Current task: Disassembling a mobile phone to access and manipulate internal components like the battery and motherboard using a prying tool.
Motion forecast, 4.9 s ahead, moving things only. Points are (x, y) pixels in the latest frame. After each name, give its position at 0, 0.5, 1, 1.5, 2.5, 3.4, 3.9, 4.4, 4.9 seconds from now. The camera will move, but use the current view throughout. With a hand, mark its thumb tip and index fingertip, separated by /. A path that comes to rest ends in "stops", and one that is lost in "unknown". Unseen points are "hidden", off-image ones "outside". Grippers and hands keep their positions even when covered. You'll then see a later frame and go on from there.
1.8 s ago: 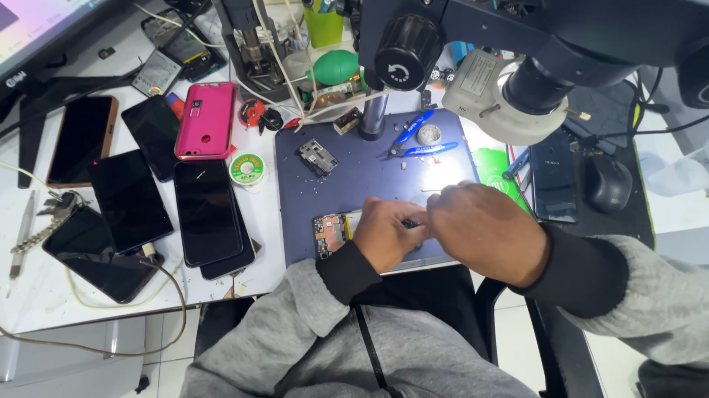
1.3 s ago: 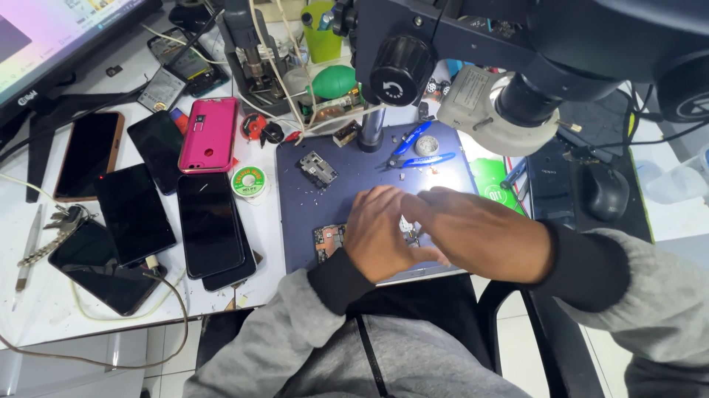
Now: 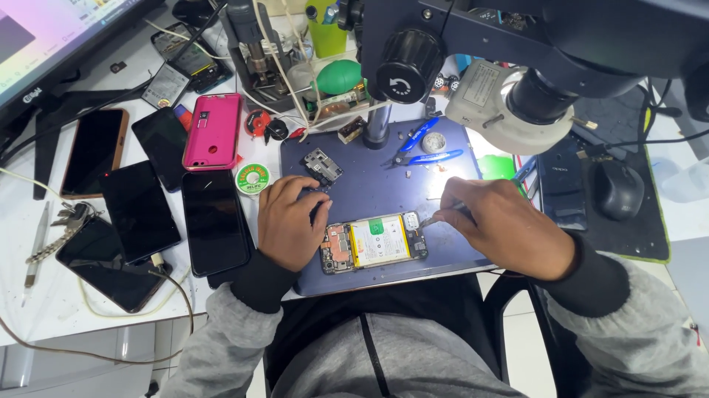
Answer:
white phone battery with yellow edges: (378, 240) (378, 240) (397, 230) (399, 241) (381, 241) (361, 232) (381, 231) (401, 230) (395, 242)
precision screwdriver with red cap: (452, 212) (432, 221) (431, 223) (430, 225) (461, 212) hidden hidden (445, 223) (468, 215)
black and silver speaker cover: (414, 233) (414, 233) (419, 245) (418, 240) (418, 234) (420, 249) (419, 242) (416, 230) (418, 236)
left hand: (327, 199)/(325, 200) (337, 191)/(339, 187) (430, 226)/(412, 222) (416, 240)/(414, 229) (332, 196)/(326, 195) (435, 218)/(447, 217) (437, 225)/(435, 223) (442, 260)/(421, 202) (413, 232)/(412, 227)
right hand: (446, 212)/(445, 215) (432, 219)/(451, 221) (426, 229)/(419, 222) (439, 221)/(429, 217) (454, 213)/(450, 217) (454, 216)/(456, 220) (440, 221)/(453, 223) (444, 225)/(427, 211) (458, 217)/(437, 214)

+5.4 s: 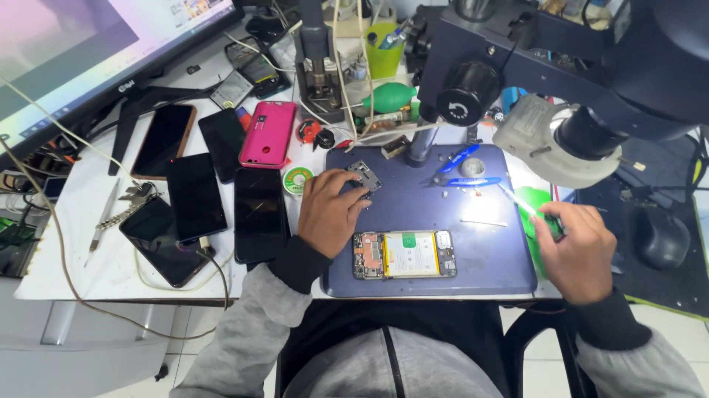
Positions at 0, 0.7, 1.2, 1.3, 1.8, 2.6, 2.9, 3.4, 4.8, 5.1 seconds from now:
precision screwdriver with red cap: (530, 209) (542, 215) stops
black and silver speaker cover: (446, 253) (449, 256) (443, 252) (443, 253) (444, 253) (442, 249) (453, 247) (469, 213) stops
left hand: (367, 202)/(367, 191) (416, 245)/(414, 233) (433, 280)/(427, 231) (429, 282)/(423, 233) (426, 281)/(422, 234) (425, 281)/(416, 241) (427, 280)/(416, 241) (425, 275)/(419, 239) (428, 269)/(422, 234) (425, 260)/(401, 218)
right hand: (539, 216)/(543, 213) outside (440, 288)/(439, 231) (441, 289)/(439, 234) (439, 289)/(436, 236) (441, 289)/(434, 237) (455, 273)/(446, 243) (467, 243)/(475, 234) (454, 259)/(461, 241) (460, 244)/(451, 229)

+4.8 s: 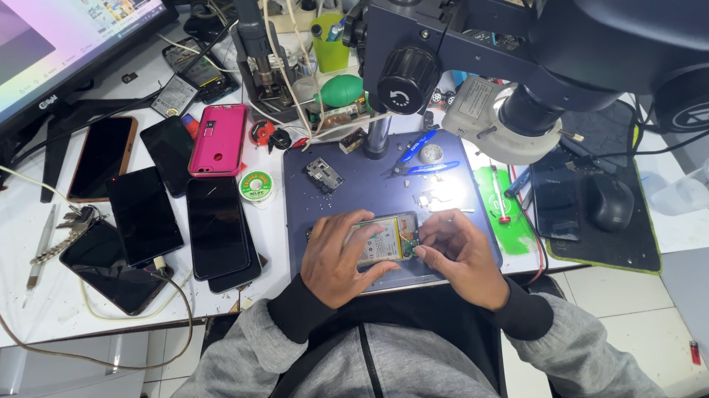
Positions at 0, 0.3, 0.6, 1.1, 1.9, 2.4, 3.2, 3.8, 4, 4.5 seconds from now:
opened smartphone chassis: (366, 241) (379, 239) (379, 216) (365, 240) (359, 220) (356, 219) (354, 225) (342, 230) (335, 226) (335, 231)
white phone battery with yellow edges: (376, 240) (383, 239) (387, 222) (369, 248) (363, 228) (359, 228) (358, 233) (346, 238) (340, 235) (340, 238)
left hand: (393, 262)/(383, 228) (387, 254)/(357, 215) (362, 223)/(354, 206) (356, 225)/(354, 205) (317, 189)/(364, 174) (307, 197)/(355, 178) (309, 211)/(358, 188) (289, 207)/(359, 185) (286, 204)/(352, 185) (291, 207)/(343, 186)
right hand: (417, 249)/(422, 230) (422, 233)/(413, 219) (417, 241)/(411, 226) (369, 252)/(374, 207) (371, 241)/(373, 208) (380, 231)/(383, 219) (381, 223)/(380, 221) (377, 221)/(385, 219) (375, 232)/(378, 225) (372, 238)/(372, 230)

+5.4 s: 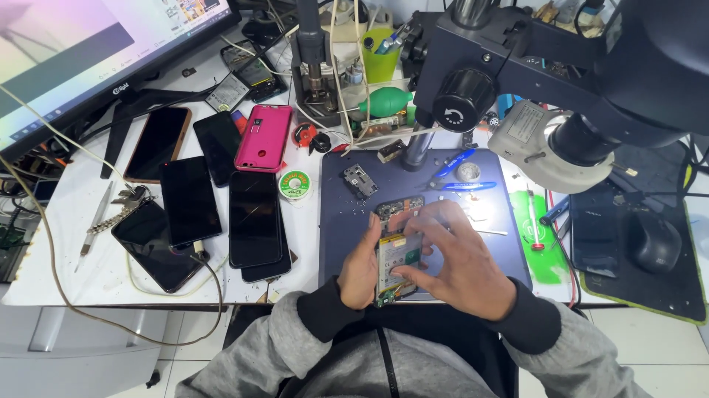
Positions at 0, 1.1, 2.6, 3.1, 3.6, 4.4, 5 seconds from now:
opened smartphone chassis: (399, 252) (376, 241) (384, 241) (383, 244) (382, 246) (381, 229) (356, 217)
white phone battery with yellow edges: (399, 260) (377, 247) (385, 247) (384, 251) (384, 253) (384, 238) (367, 229)
left hand: (376, 215)/(424, 221) (338, 200)/(402, 202) (349, 200)/(406, 208) (348, 205)/(405, 210) (346, 207)/(404, 211) (337, 191)/(405, 191) (256, 203)/(362, 150)
right hand: (401, 267)/(406, 232) (393, 271)/(394, 263) (582, 229)/(542, 209) (546, 217)/(537, 200) (567, 218)/(538, 200) (548, 229)/(544, 220) (547, 336)/(512, 324)

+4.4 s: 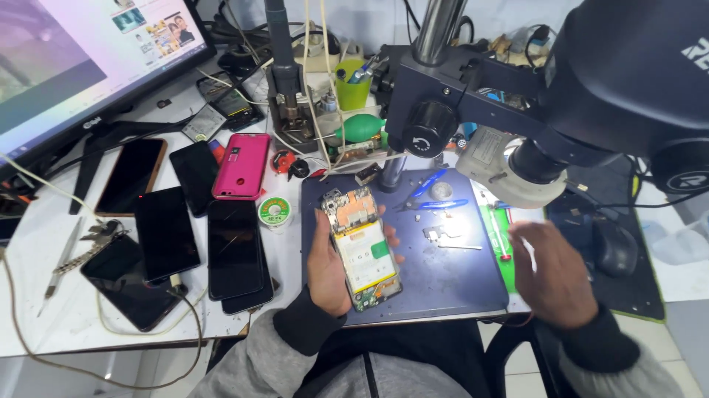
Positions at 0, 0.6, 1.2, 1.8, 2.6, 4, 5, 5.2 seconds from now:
opened smartphone chassis: (362, 248) (336, 239) (356, 246) (363, 241) (370, 243) (363, 237) stops
white phone battery with yellow edges: (366, 256) (379, 255) (415, 269) (410, 286) (433, 290) (426, 270) (398, 258) (393, 259)
flat metal prying tool: hidden (546, 336) (517, 330) (541, 300) (531, 290) (521, 278) (461, 218) (460, 223)
left hand: (317, 213)/(383, 210) (239, 230)/(339, 175) (286, 242)/(378, 191) (294, 218)/(392, 191) (306, 220)/(397, 196) (305, 225)/(381, 189) (309, 201)/(381, 190) (307, 203)/(381, 193)
right hand: (516, 239)/(512, 231) (516, 339)/(485, 330) (480, 335)/(465, 325) (525, 301)/(531, 281) (491, 271)/(509, 272) (473, 259)/(484, 256) (466, 207)/(467, 206) (466, 212)/(466, 212)

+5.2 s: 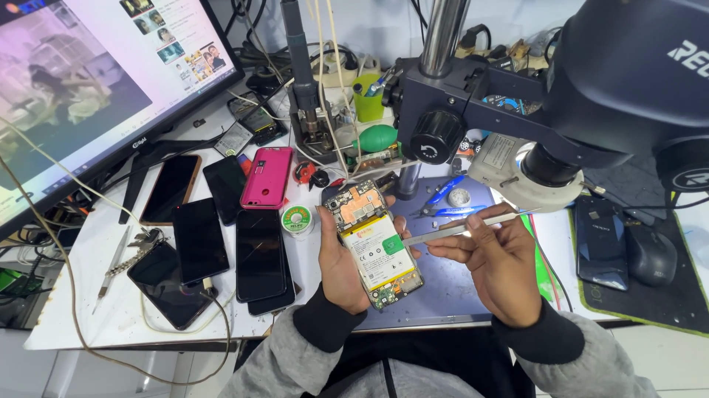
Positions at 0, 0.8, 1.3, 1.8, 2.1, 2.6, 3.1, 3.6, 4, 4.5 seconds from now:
opened smartphone chassis: (373, 244) (388, 252) (376, 251) (372, 240) (382, 246) (399, 264) (402, 268) (399, 264) (399, 268) (379, 247)
white phone battery with yellow edges: (379, 253) (405, 274) (482, 259) (530, 233) stops
flat metal prying tool: (465, 227) hidden hidden hidden (569, 230) stops
left hand: (321, 210)/(391, 199) (356, 236)/(397, 214) (323, 213)/(399, 210) (320, 205)/(397, 201) (333, 207)/(406, 206) (352, 240)/(360, 224) (385, 254)/(387, 235) (365, 249)/(374, 231) (373, 243)/(399, 227) (336, 210)/(397, 208)
right hand: (474, 216)/(475, 217) (395, 280)/(428, 274) (478, 264)/(491, 254) (539, 210)/(561, 212) (467, 242)/(474, 237) (414, 245)/(410, 235) (420, 248)/(422, 246) (422, 240)/(426, 242) (414, 260)/(426, 269) (385, 291)/(405, 253)

